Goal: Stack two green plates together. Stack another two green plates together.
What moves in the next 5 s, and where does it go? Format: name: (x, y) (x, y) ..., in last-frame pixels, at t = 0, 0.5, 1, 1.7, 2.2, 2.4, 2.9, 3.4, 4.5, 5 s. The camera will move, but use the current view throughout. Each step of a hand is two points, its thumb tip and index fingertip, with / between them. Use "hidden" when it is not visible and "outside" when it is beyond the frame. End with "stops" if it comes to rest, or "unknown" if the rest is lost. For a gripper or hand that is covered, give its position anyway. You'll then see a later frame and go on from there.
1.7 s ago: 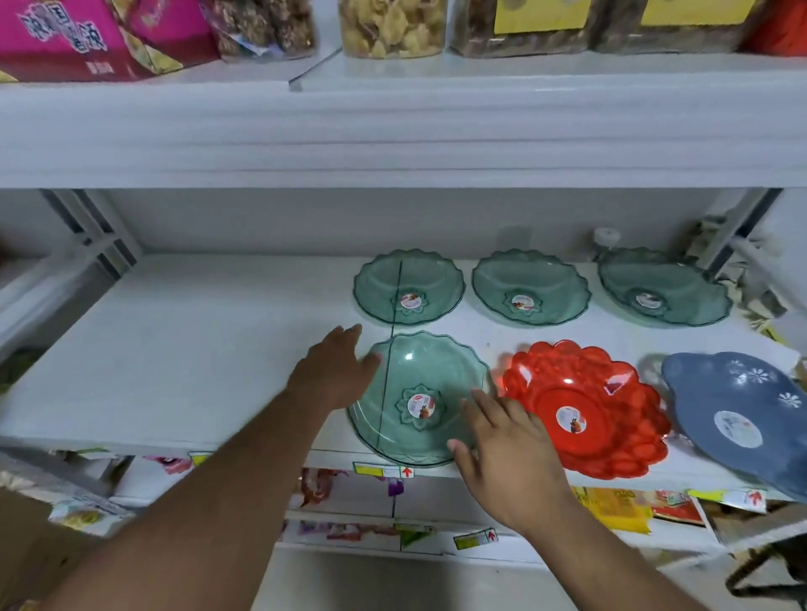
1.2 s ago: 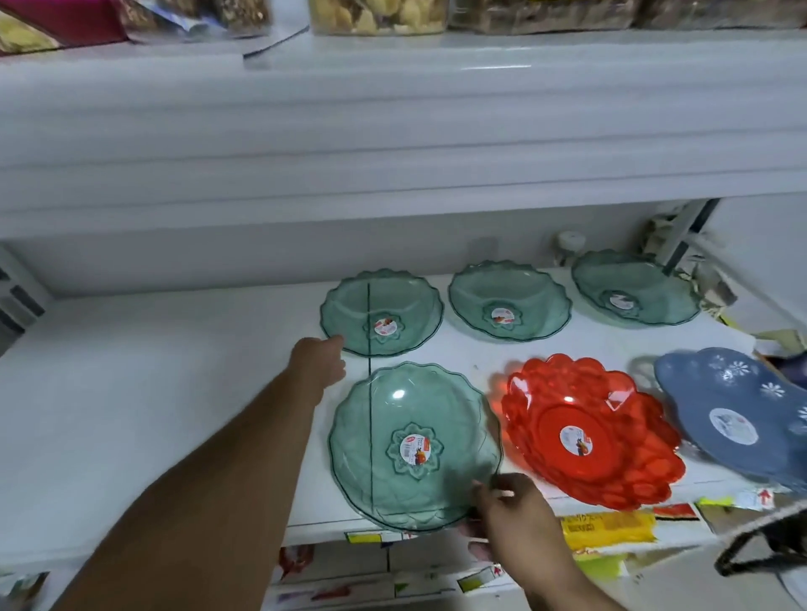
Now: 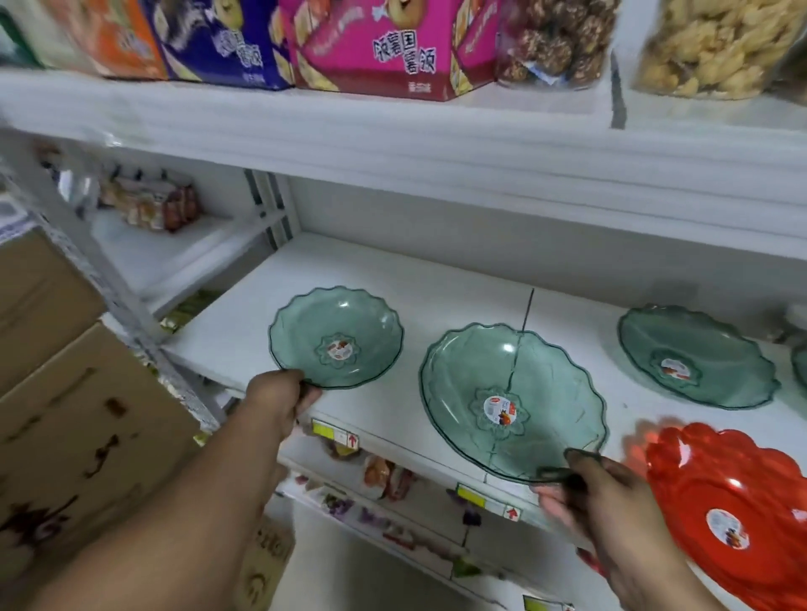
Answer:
translucent green scalloped plate: (335, 338) (272, 330) (272, 303) (293, 277) (295, 263) (297, 260) (308, 261) stops
translucent green scalloped plate: (512, 403) (439, 353) (431, 314) (404, 275) (378, 258) (368, 249) (307, 243) (307, 252) stops
left hand: (305, 379)/(311, 378) (233, 368)/(241, 372) (241, 338)/(246, 337) (263, 301)/(266, 300) (271, 283)/(272, 283) (272, 277)/(278, 278) (267, 283)/(265, 273) (274, 284)/(274, 269) (435, 368)/(426, 330) (561, 468)/(550, 413)
right hand: (568, 458)/(550, 467) (468, 400)/(453, 405) (462, 347)/(453, 354) (427, 301)/(418, 305) (395, 282)/(386, 285) (383, 272)/(374, 276) (320, 254)/(317, 262) (319, 265)/(315, 263) (477, 384)/(503, 351) (625, 499)/(667, 459)

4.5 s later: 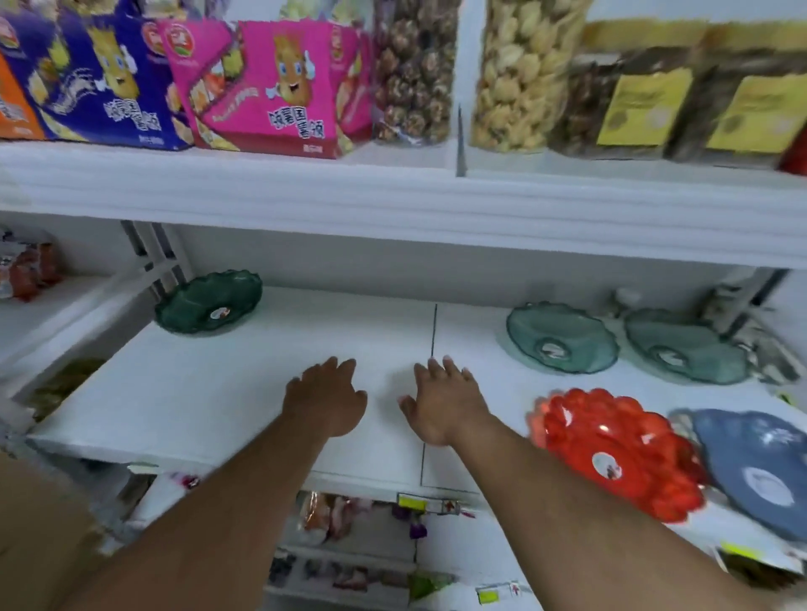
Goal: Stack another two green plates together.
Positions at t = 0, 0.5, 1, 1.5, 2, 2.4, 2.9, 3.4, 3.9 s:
translucent green scalloped plate: (561, 338) (561, 338) (561, 338) (561, 338) (561, 338) (542, 341) (542, 336) (514, 355) (463, 427)
translucent green scalloped plate: (686, 348) (686, 348) (686, 348) (686, 348) (686, 348) (690, 349) (696, 343) (680, 352) (652, 389)
left hand: (364, 387)/(350, 355) (483, 449)/(468, 405) (648, 461)/(616, 417) (651, 408)/(623, 374) (588, 359)/(564, 344) (547, 354)/(548, 355) (548, 360)/(549, 355) (519, 399)/(522, 383) (461, 504)/(470, 489)
right hand: (404, 394)/(421, 361) (533, 460)/(557, 420) (729, 481)/(740, 441) (754, 425)/(760, 402) (734, 377)/(747, 375) (739, 371)/(723, 372) (738, 373)/(733, 366) (729, 396)/(724, 387) (704, 430)/(708, 421)

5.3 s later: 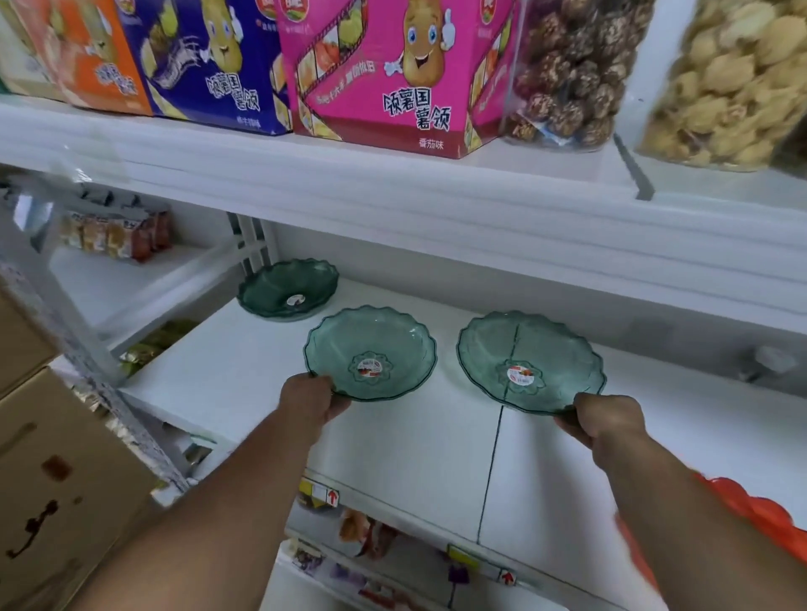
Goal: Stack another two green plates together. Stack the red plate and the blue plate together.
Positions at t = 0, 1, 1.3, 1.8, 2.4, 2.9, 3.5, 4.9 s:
translucent green scalloped plate: (371, 353) (397, 317) (404, 320) stops
translucent green scalloped plate: (530, 363) (472, 314) (422, 303) (405, 313) stops
red scalloped plate: (744, 517) (744, 517) (744, 517) (744, 517) (744, 517) (744, 517) (744, 517) (713, 559)
left hand: (336, 383)/(340, 375) (369, 333)/(373, 329) (354, 347)/(356, 331) (360, 345)/(364, 328) (386, 353)/(375, 327) (477, 418)/(461, 371) (666, 575)/(637, 493) outside
right hand: (577, 407)/(574, 400) (496, 353)/(494, 349) (447, 334)/(441, 328) (437, 325)/(436, 327) (443, 360)/(460, 351) (514, 440)/(534, 402) outside/(764, 565) outside

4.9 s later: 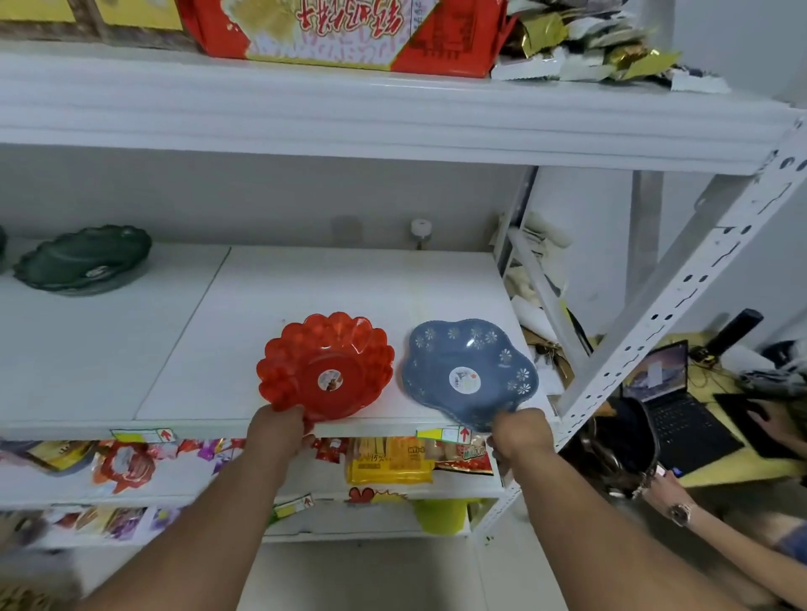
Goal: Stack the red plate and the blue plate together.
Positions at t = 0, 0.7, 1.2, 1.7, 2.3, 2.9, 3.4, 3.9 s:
red scalloped plate: (327, 367) (225, 406) (7, 491) outside outside outside outside outside
blue flower-patterned plate: (468, 372) (403, 358) (262, 389) (104, 389) (48, 359) (10, 349) (1, 355) outside
left hand: (302, 407)/(307, 413) (210, 468)/(214, 461) outside outside outside outside outside outside
right hand: (495, 416)/(498, 429) (435, 406)/(434, 413) (308, 431)/(305, 449) (124, 433)/(121, 453) (53, 381)/(56, 404) outside outside outside

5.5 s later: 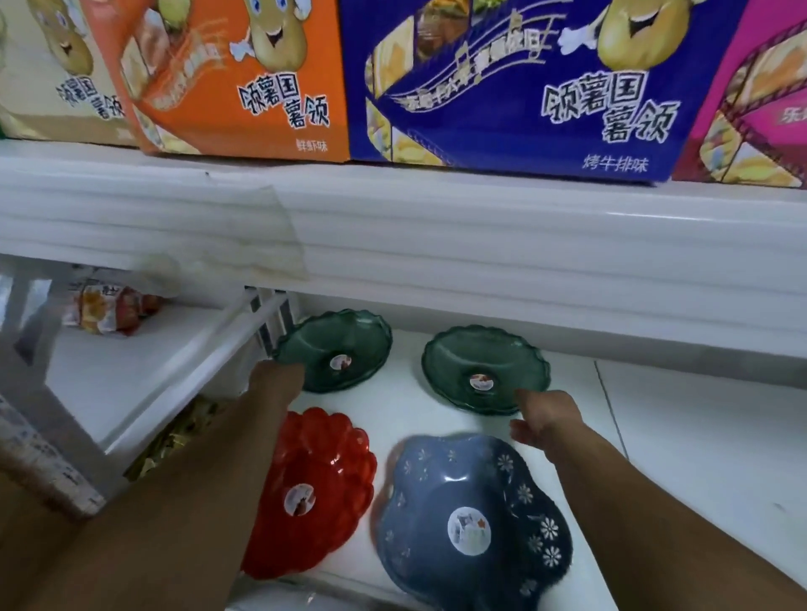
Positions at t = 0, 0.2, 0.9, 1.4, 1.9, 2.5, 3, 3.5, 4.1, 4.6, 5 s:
translucent green scalloped plate: (333, 355) (334, 352) (333, 351) (362, 350) (466, 383) (602, 430) (771, 492) outside (775, 454) (756, 436) (754, 430)
translucent green scalloped plate: (333, 350) (334, 348) (333, 346) (364, 345) (469, 378) (607, 425) (778, 486) outside (776, 448) (755, 431) (751, 424)
translucent green scalloped plate: (485, 373) (485, 372) (481, 368) (544, 376) (727, 453) outside outside outside outside outside outside
translucent green scalloped plate: (485, 368) (485, 367) (481, 363) (544, 371) (725, 444) outside outside outside outside outside outside
left hand: (288, 376)/(290, 372) (287, 367)/(284, 367) (305, 373)/(309, 370) (339, 370)/(336, 370) (445, 420)/(440, 422) (584, 472)/(572, 458) outside/(784, 546) outside outside outside/(801, 477) (805, 472)/(800, 468)
right hand: (516, 400)/(518, 410) (509, 394)/(509, 404) (513, 400)/(505, 400) (590, 409)/(583, 414) outside/(792, 523) outside outside outside outside outside outside

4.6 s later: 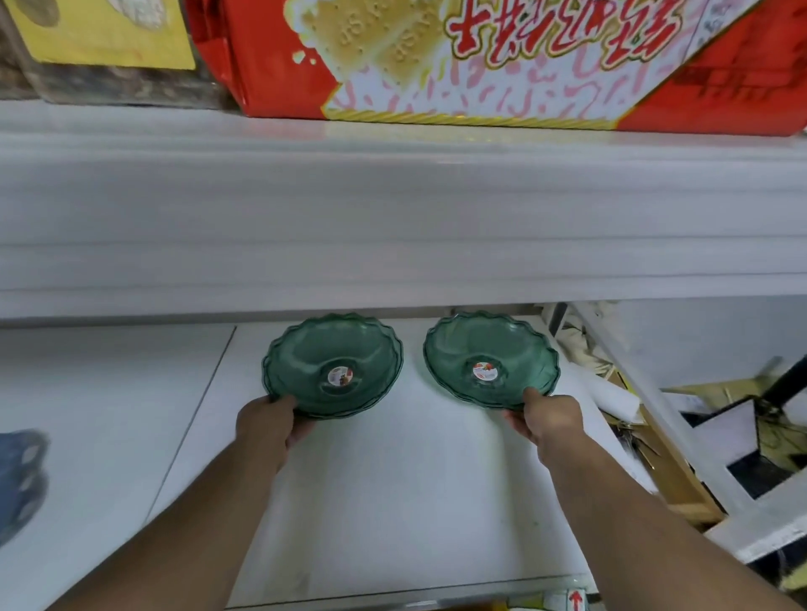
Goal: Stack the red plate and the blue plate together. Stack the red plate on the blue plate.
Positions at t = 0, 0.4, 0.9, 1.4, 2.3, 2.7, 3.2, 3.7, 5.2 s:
translucent green scalloped plate: (490, 364) (490, 361) (470, 355) stops
blue flower-patterned plate: (19, 483) (19, 483) (19, 483) (19, 483) (19, 483) (19, 483) (19, 483) outside outside
left hand: (302, 402)/(301, 401) (308, 395)/(307, 392) (300, 387)/(302, 395) (265, 506)/(239, 456) outside outside outside outside outside
right hand: (531, 395)/(523, 404) (524, 391)/(515, 400) (522, 405)/(517, 414) (357, 497)/(378, 442) outside outside outside outside outside

